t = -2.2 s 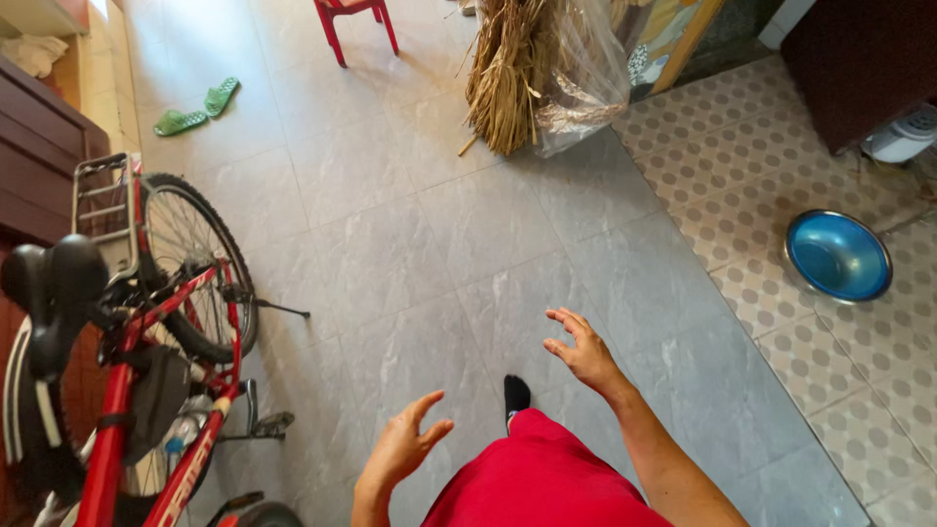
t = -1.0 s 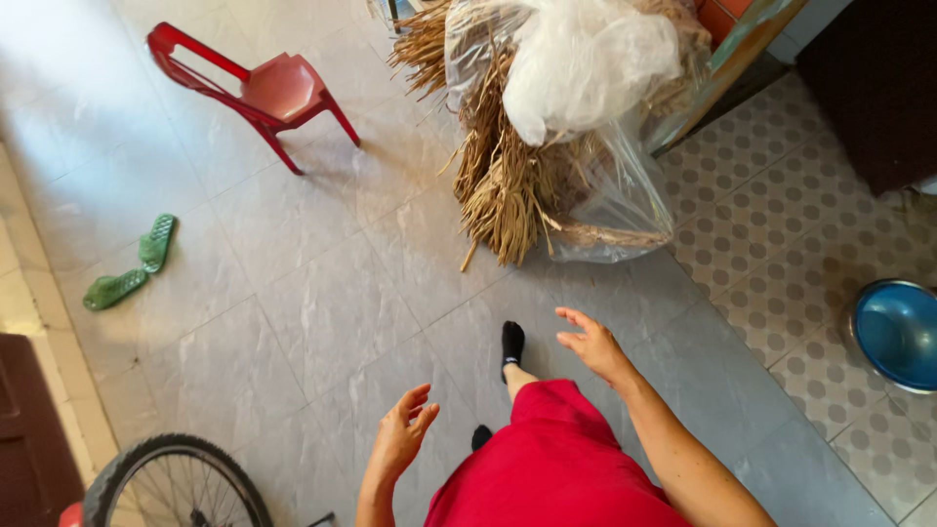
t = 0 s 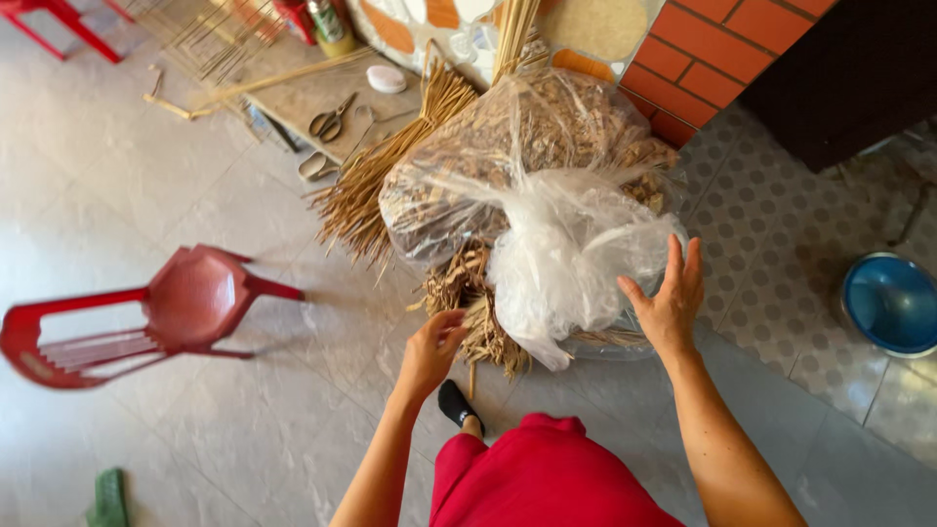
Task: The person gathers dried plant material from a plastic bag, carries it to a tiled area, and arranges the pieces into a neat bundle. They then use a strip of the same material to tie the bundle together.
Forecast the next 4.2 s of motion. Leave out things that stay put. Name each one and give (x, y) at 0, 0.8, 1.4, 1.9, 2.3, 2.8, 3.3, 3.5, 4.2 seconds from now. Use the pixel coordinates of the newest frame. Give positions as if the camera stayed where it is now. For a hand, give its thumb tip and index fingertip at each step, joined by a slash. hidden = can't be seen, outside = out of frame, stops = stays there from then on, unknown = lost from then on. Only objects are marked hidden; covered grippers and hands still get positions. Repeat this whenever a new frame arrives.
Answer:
large clear plastic bag of dried stalks: (539, 205) (539, 205) (535, 193) (542, 139) (547, 145) (543, 163) (529, 167) (528, 177) (526, 183)
left hand: (464, 327)/(462, 309) (475, 389)/(463, 400) (557, 212)/(544, 213) (603, 121)/(607, 95) (603, 160)/(577, 90) (605, 103)/(588, 81) (600, 66)/(590, 56) (596, 70)/(585, 70) (576, 67)/(573, 58)
right hand: (620, 280)/(675, 237) (596, 340)/(603, 359) (580, 285)/(565, 261) (553, 139)/(537, 129) (593, 43)/(574, 54) (622, 118)/(635, 81) (582, 102)/(583, 94) (584, 102)/(582, 99) (589, 108)/(589, 107)

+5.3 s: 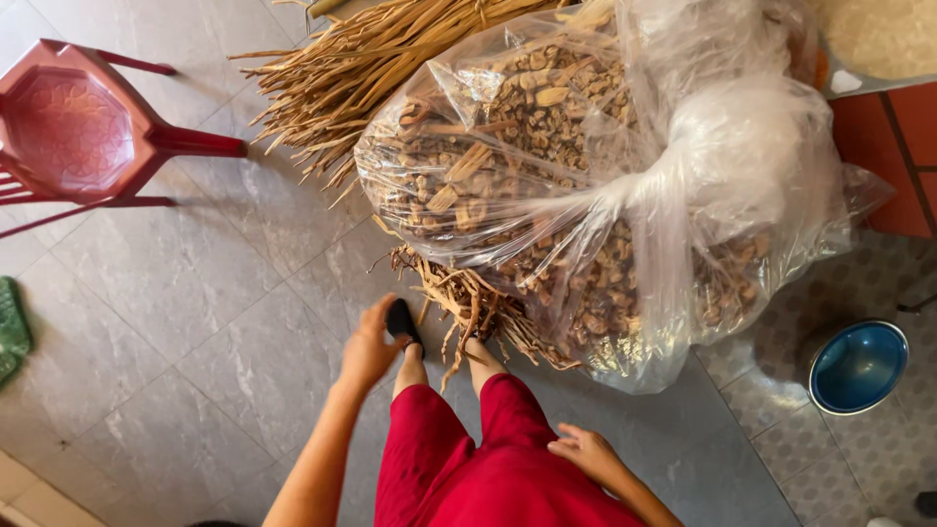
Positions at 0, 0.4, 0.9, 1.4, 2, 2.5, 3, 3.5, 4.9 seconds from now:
large bunch of dried stalks: (476, 305) (471, 294) (462, 298) (439, 304) (420, 301) (361, 344) (192, 406) (9, 420) outside
left hand: (407, 337)/(388, 292) (463, 322)/(432, 268) (456, 313)/(431, 264) (425, 315)/(412, 281) (422, 335)/(397, 295) (355, 383)/(337, 345) (213, 461)/(198, 418) (73, 444)/(57, 431) outside
right hand: (547, 435)/(553, 415) (515, 330)/(503, 324) (477, 322)/(478, 307) (499, 363)/(519, 340) (426, 339)/(440, 303) (364, 378)/(364, 351) (163, 507)/(133, 478) outside outside

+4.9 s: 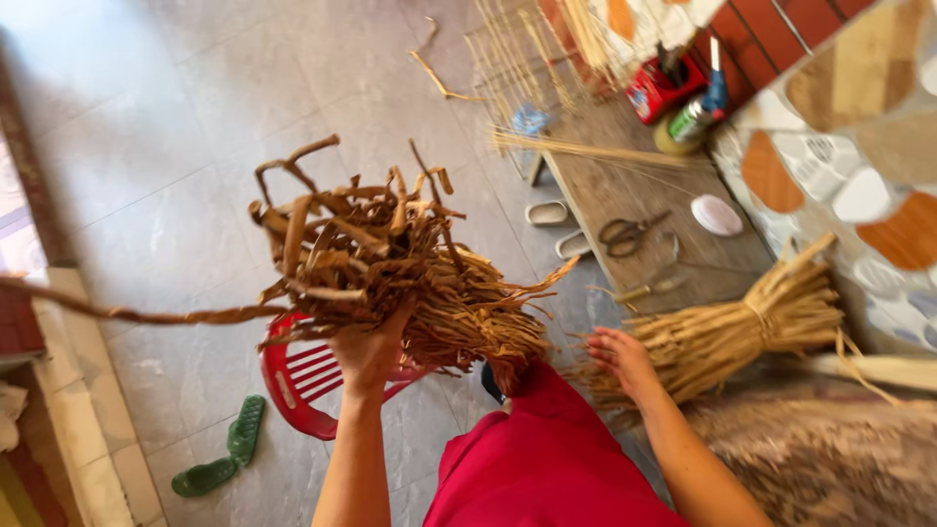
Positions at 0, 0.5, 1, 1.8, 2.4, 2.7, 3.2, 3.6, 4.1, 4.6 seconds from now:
large bunch of dried stalks: (395, 285) (356, 135) (345, 83) (363, 147) (329, 148) (305, 143) (201, 118) (114, 79) outside outside
dark-handled scissors: (630, 233) (630, 233) (630, 233) (630, 233) (564, 181) (529, 154) (462, 101) (402, 10) outside outside
left hand: (413, 300)/(387, 274) (371, 144)/(331, 120) (362, 92)/(315, 69) (373, 165)/(371, 150) (341, 154)/(325, 148) (319, 154)/(301, 146) (212, 123)/(152, 116) (124, 80)/(40, 91) (18, 0)/outside outside
right hand: (603, 336)/(596, 327) (592, 247)/(585, 245) (554, 196)/(548, 197) (580, 204)/(602, 203) (553, 195)/(564, 190) (538, 181)/(542, 175) (440, 94)/(433, 90) (391, 2)/outside outside outside

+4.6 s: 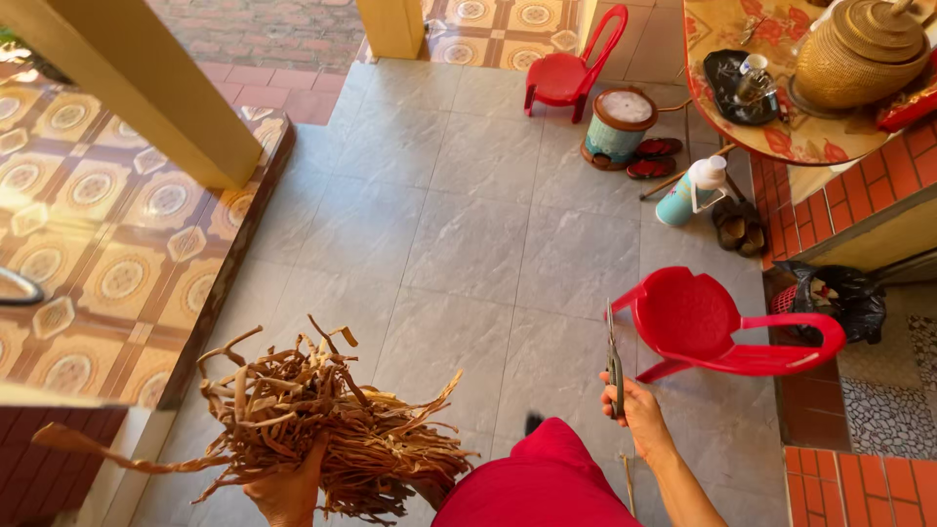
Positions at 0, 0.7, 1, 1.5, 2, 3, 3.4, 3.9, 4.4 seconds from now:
large bunch of dried stalks: (322, 427) (318, 172) (332, 96) outside outside outside outside outside outside
dark-handled scissors: (615, 366) (550, 145) (541, 127) (561, 107) (554, 3) outside outside outside outside
left hand: (325, 436)/(276, 420) (324, 180)/(262, 166) (330, 86)/(282, 68) outside outside outside outside outside outside
right hand: (612, 388)/(603, 379) (547, 145)/(542, 143) (537, 116)/(534, 120) (552, 86)/(551, 93) outside outside outside outside outside

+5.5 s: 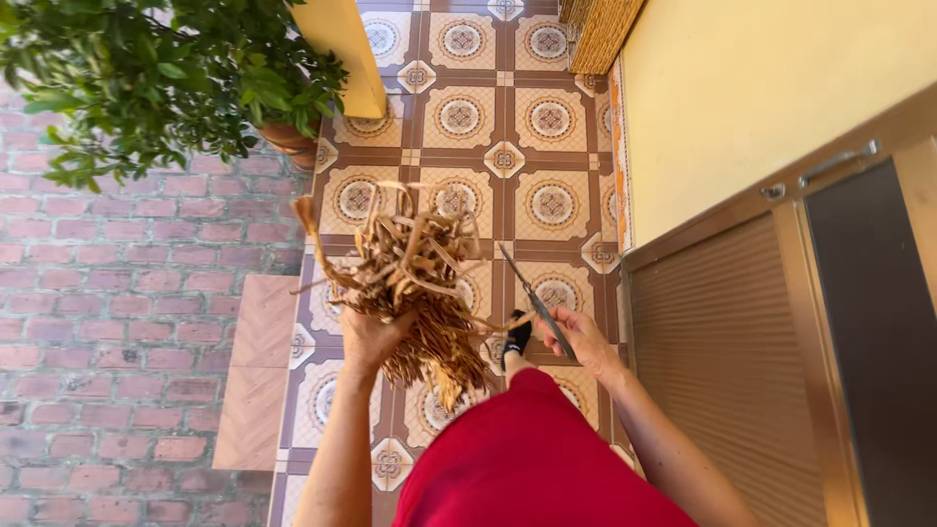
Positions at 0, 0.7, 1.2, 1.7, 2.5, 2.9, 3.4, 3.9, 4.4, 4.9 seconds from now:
large bunch of dried stalks: (417, 293) (429, 140) (448, 44) outside outside outside outside outside outside outside
dark-handled scissors: (537, 305) (557, 53) outside outside outside outside outside outside outside outside
left hand: (419, 304)/(399, 273) (459, 26)/(438, 4) outside outside outside outside outside outside outside outside
right hand: (541, 325)/(540, 327) (559, 65)/(561, 80) outside outside outside outside outside outside outside outside

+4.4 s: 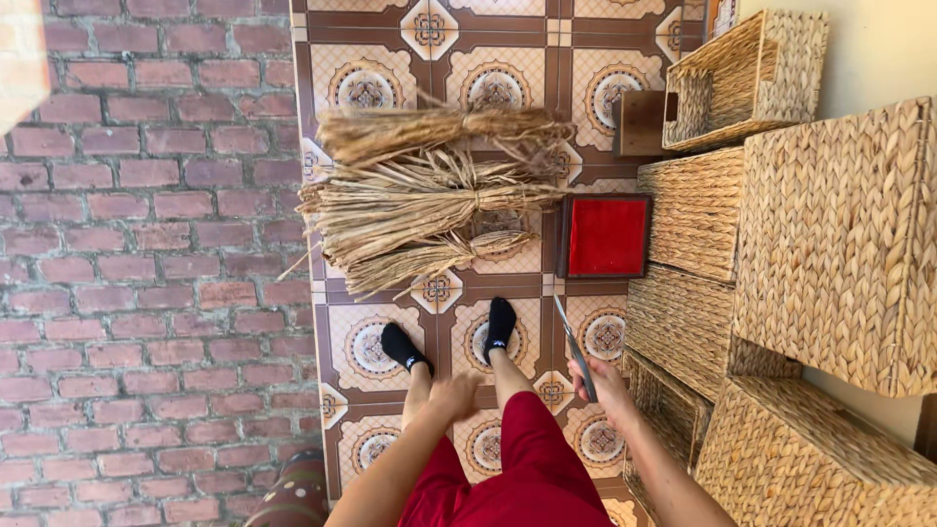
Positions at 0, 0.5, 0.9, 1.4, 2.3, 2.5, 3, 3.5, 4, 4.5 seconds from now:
small tied bundle of dried stalks: (439, 129) (439, 129) (439, 129) (439, 129) (446, 116) (447, 113) (420, 144) (400, 181) (403, 169) (408, 172)
dark-handled scissors: (575, 354) (540, 378) (537, 421) (472, 235) (462, 211) stops
left hand: (476, 410)/(480, 380) (427, 502)/(428, 489) (348, 462)/(349, 452) (354, 288)/(352, 279) (400, 208)/(400, 198) (389, 209)/(386, 201) (406, 148)/(428, 143) (400, 186)/(405, 176) (410, 183)/(417, 173) (420, 187)/(419, 179)
right hand: (574, 362)/(572, 373) (552, 413)/(557, 397) (528, 436)/(528, 426) (484, 250)/(492, 241) (487, 135)/(490, 108) (479, 137)/(487, 110) (447, 158)/(438, 136) (434, 173)/(429, 168) (441, 190)/(428, 163) (433, 186)/(431, 167)

